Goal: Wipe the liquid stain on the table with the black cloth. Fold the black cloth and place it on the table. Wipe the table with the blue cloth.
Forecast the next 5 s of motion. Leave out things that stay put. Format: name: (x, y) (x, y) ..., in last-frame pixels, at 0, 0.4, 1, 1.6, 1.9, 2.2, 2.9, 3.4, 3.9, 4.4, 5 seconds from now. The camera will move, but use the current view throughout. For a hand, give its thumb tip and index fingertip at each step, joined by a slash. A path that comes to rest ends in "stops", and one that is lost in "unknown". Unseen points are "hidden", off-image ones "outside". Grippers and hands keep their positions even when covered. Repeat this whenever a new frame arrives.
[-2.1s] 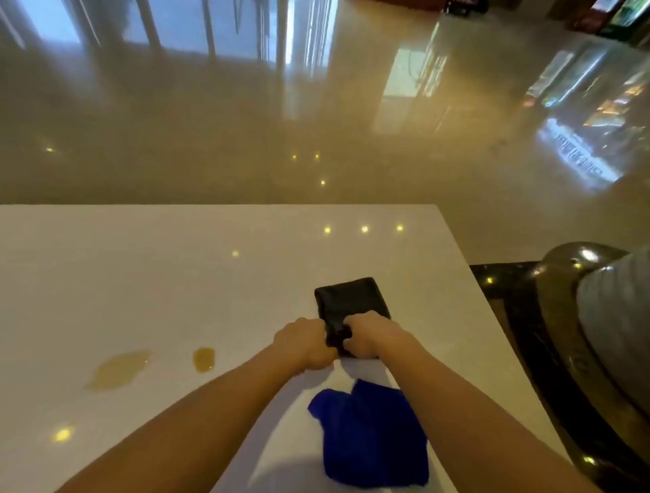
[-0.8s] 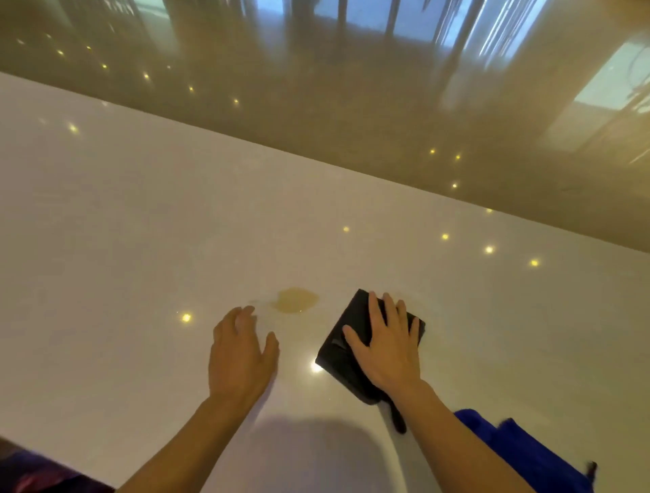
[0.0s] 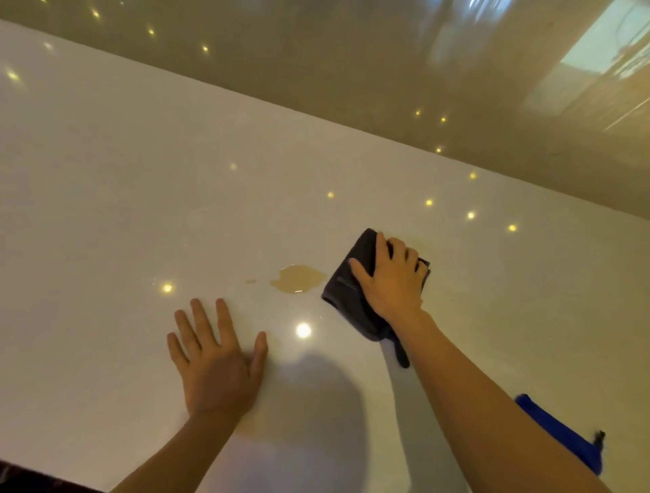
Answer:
black cloth: (374, 285) (347, 339) (300, 276) (275, 269) (323, 328) (352, 386) (543, 340) (554, 343) stops
blue cloth: (561, 435) (561, 435) (561, 435) (561, 435) (561, 435) (561, 435) (561, 435) (559, 475) (434, 390) (357, 270) (299, 271)
left hand: (259, 337)/(217, 308) (258, 335)/(219, 306) (262, 332)/(220, 304) (259, 332)/(220, 303) (257, 333)/(219, 303) (260, 332)/(224, 309) (539, 315)/(525, 294) (530, 460)/(491, 437) (399, 372)/(382, 342) (243, 305)/(200, 276) (232, 305)/(203, 280)
right hand: (357, 261)/(384, 240) (350, 310)/(330, 309) (260, 284)/(270, 246) (241, 274)/(241, 244) (291, 335)/(293, 296) (339, 369)/(366, 320) (601, 348)/(587, 335) (564, 475)/(569, 470) (473, 373)/(464, 359) (335, 289)/(335, 250) (267, 293)/(273, 252)

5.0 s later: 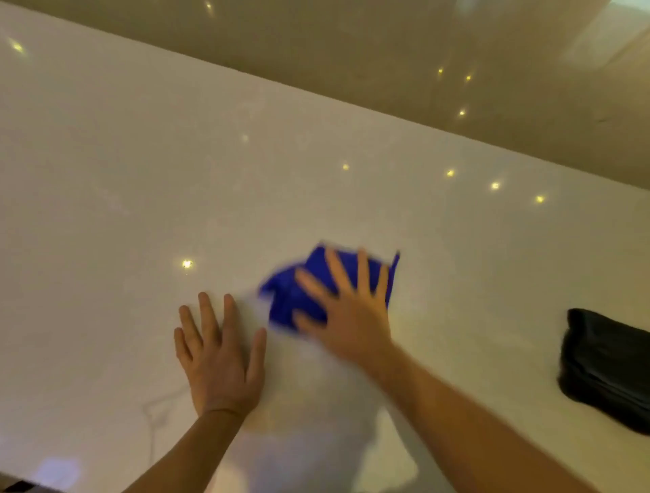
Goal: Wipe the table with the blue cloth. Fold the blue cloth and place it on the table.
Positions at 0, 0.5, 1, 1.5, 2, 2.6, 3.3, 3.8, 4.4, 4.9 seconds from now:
blue cloth: (330, 292) (321, 427) (348, 437) (480, 288) (470, 489) outside outside outside outside outside
left hand: (260, 329)/(227, 298) (266, 329)/(227, 298) (279, 334)/(235, 298) (322, 379)/(299, 344) (457, 468)/(440, 463) outside outside outside outside outside
right hand: (296, 313)/(300, 267) (286, 476)/(284, 401) (301, 471)/(319, 408) (442, 301)/(471, 267) outside/(477, 464) outside unknown

